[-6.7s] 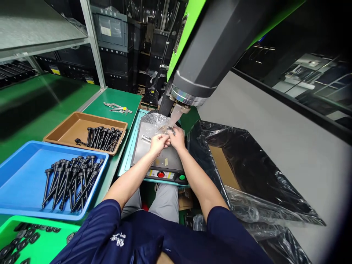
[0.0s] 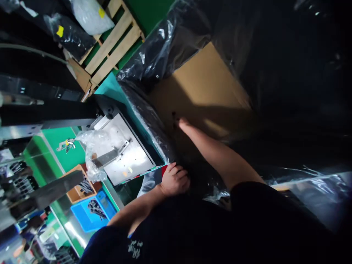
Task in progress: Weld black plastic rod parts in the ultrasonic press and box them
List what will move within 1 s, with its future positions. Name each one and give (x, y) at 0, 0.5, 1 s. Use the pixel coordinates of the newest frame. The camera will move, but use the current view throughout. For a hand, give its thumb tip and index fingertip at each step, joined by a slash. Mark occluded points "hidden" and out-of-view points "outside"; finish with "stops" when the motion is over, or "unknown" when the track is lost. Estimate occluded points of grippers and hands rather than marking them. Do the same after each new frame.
black plastic rod part: hidden (125, 166) (130, 205)
left hand: (188, 181)/(187, 180) (161, 223)/(158, 225) (160, 236)/(164, 231)

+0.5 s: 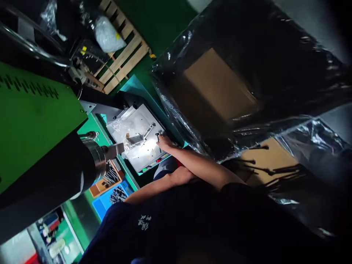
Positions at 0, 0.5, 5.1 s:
black plastic rod part: (158, 139) (155, 131) (155, 131)
left hand: (198, 178)/(195, 182) (197, 194)/(199, 191) outside
right hand: (158, 142)/(159, 140) (181, 165)/(183, 163) unknown

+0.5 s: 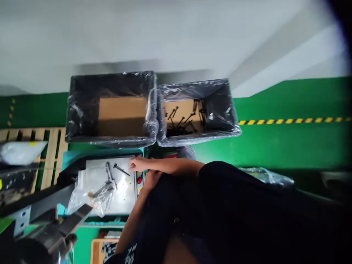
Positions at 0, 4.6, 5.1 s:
left hand: (161, 172)/(162, 169) (105, 59)/(108, 66) unknown

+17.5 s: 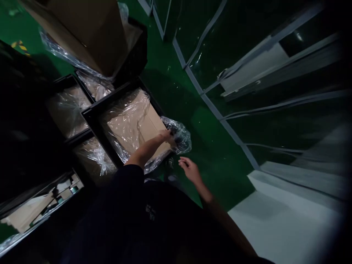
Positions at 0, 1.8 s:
brown cardboard sheet: (136, 130) (122, 132)
left hand: (173, 134)/(170, 133) (133, 158)/(132, 159)
right hand: (180, 161)/(179, 158) (151, 136)/(155, 138)

